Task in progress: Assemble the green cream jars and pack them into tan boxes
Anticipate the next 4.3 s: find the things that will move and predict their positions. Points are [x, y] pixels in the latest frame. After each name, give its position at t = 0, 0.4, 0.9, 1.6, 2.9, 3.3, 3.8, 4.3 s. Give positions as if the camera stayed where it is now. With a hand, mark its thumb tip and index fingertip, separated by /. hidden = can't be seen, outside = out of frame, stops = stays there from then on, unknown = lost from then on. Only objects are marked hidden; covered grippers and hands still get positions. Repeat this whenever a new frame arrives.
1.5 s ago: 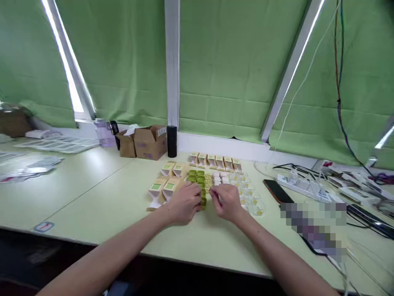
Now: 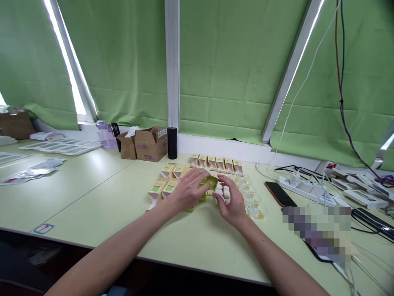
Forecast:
green jar shell: [210, 183] [212, 186] [212, 186] [211, 187] [211, 192] [206, 184] [201, 175] [201, 177]
left hand: [204, 184]/[209, 187] [206, 192]/[211, 182] [204, 190]/[207, 180] [205, 187]/[205, 182] [208, 196]/[214, 185] [206, 191]/[206, 177] [202, 184]/[198, 170] [203, 186]/[199, 171]
right hand: [216, 194]/[218, 179] [216, 193]/[218, 179] [216, 193]/[219, 180] [213, 195]/[214, 181] [213, 192]/[212, 187] [221, 187]/[217, 186] [217, 201]/[209, 198] [213, 201]/[209, 202]

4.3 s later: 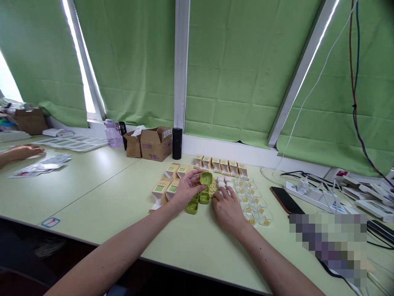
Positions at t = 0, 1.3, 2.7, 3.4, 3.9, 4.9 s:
green jar shell: [206, 178] [211, 185] [213, 192] [213, 194] [213, 191] [215, 192]
small yellow loop handle: hidden [224, 189] [217, 190] [218, 190] [218, 190] [210, 190]
left hand: [208, 187]/[204, 172] [210, 192]/[209, 178] [214, 201]/[215, 186] [215, 203]/[216, 188] [213, 199]/[214, 185] [210, 191]/[210, 193]
right hand: [217, 203]/[212, 204] [226, 184]/[225, 193] [219, 193]/[216, 193] [218, 193]/[216, 197] [222, 197]/[216, 189] [219, 197]/[218, 185]

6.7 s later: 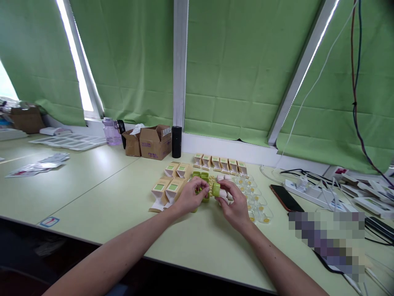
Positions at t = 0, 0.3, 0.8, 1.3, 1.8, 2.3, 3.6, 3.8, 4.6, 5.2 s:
green jar shell: [216, 189] [217, 189] [217, 189] [219, 187] [215, 190] [214, 190] [218, 185] [219, 186] [209, 167] [207, 176]
small yellow loop handle: [210, 187] [210, 187] [210, 188] [213, 186] hidden hidden [211, 189] [213, 190] [202, 167] hidden
left hand: [209, 188]/[207, 193] [208, 187]/[207, 192] [208, 186]/[206, 192] [210, 193]/[211, 180] [211, 195]/[215, 182] [211, 194]/[215, 182] [210, 194]/[214, 179] [210, 194]/[216, 180] [214, 176]/[209, 161] [211, 186]/[206, 171]
right hand: [219, 196]/[219, 184] [219, 196]/[219, 183] [220, 195]/[220, 182] [222, 194]/[220, 180] [220, 197]/[214, 189] [218, 197]/[210, 188] [221, 190]/[220, 185] [225, 185]/[221, 189] [232, 186]/[230, 187] [236, 208]/[234, 203]

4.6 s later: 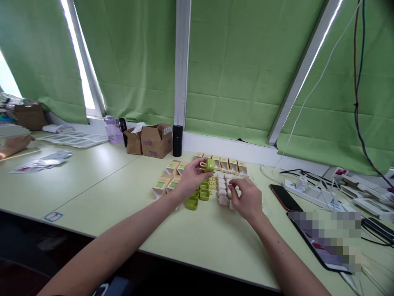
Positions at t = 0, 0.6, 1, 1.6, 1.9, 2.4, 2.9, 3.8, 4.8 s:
green jar shell: [209, 165] [207, 174] [207, 176] [210, 179] [211, 180] [212, 184] [214, 187] [216, 183] [214, 186]
small yellow loop handle: [203, 165] hidden hidden hidden [207, 181] [206, 183] [207, 186] [211, 181] hidden
white inner cream jar: [233, 205] [232, 204] [229, 182] [227, 184] [226, 185] [221, 187] stops
left hand: [214, 174]/[210, 160] [211, 184]/[207, 170] [212, 186]/[208, 171] [213, 189]/[211, 173] [214, 190]/[213, 173] [212, 193]/[217, 178] [212, 196]/[217, 181] [216, 190]/[217, 179] [219, 187]/[221, 177]
right hand: [232, 185]/[229, 186] [236, 207]/[234, 202] [230, 182]/[229, 181] [225, 187]/[226, 179] [223, 186]/[223, 180] [220, 186]/[219, 184] [218, 186]/[217, 188] [220, 184]/[220, 183] [220, 192]/[216, 183]

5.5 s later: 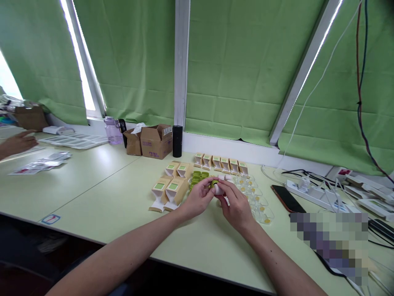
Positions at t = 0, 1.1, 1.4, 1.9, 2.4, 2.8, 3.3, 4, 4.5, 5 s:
green jar shell: [214, 185] [213, 185] [213, 185] [216, 185] [217, 186] [218, 187] [216, 187] [211, 176] [204, 171] [204, 170]
white inner cream jar: [218, 190] [216, 189] [216, 188] [216, 188] [221, 182] [223, 183] [219, 182] [213, 181] [208, 174] [207, 174]
clear plastic jar cover: hidden hidden hidden hidden hidden hidden hidden hidden [263, 211] [258, 198]
left hand: [220, 188]/[221, 179] [221, 191]/[220, 180] [221, 191]/[220, 180] [218, 189]/[220, 180] [212, 184]/[212, 176] [211, 191]/[221, 180] [214, 191]/[219, 179] [212, 178]/[211, 181] [204, 171]/[206, 176] [204, 171]/[206, 174]
right hand: [221, 193]/[214, 182] [219, 194]/[215, 184] [219, 194]/[215, 183] [220, 194]/[218, 180] [220, 189]/[222, 180] [224, 184]/[220, 185] [227, 183]/[220, 192] [232, 180]/[229, 183] [269, 217]/[264, 213] [261, 198]/[264, 199]

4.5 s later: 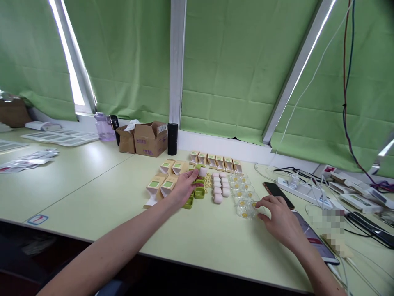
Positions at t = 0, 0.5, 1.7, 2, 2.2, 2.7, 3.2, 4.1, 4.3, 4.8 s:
green jar shell: [199, 169] [199, 168] [203, 171] [206, 174] [207, 176] [207, 179] [208, 181] [214, 180] [220, 180] [218, 178]
white inner cream jar: [203, 172] [202, 171] [205, 176] [208, 180] [209, 182] hidden hidden hidden hidden hidden
clear plastic jar cover: [255, 207] [250, 195] [211, 186] [212, 186] [212, 186] [210, 185] [209, 185] [214, 182] [220, 182] [218, 181]
left hand: [199, 169]/[201, 174] [199, 169]/[201, 172] [204, 174]/[204, 177] [207, 177]/[206, 178] [208, 178]/[207, 178] [210, 181]/[208, 179] [209, 181]/[207, 176] stops
right hand: [261, 212]/[256, 208] [253, 194]/[256, 196] [207, 188]/[211, 179] [208, 187]/[212, 179] [208, 186]/[212, 178] [209, 188]/[212, 177] [208, 190]/[211, 174] [219, 182]/[217, 174] [225, 180]/[217, 181] [224, 180]/[219, 177]

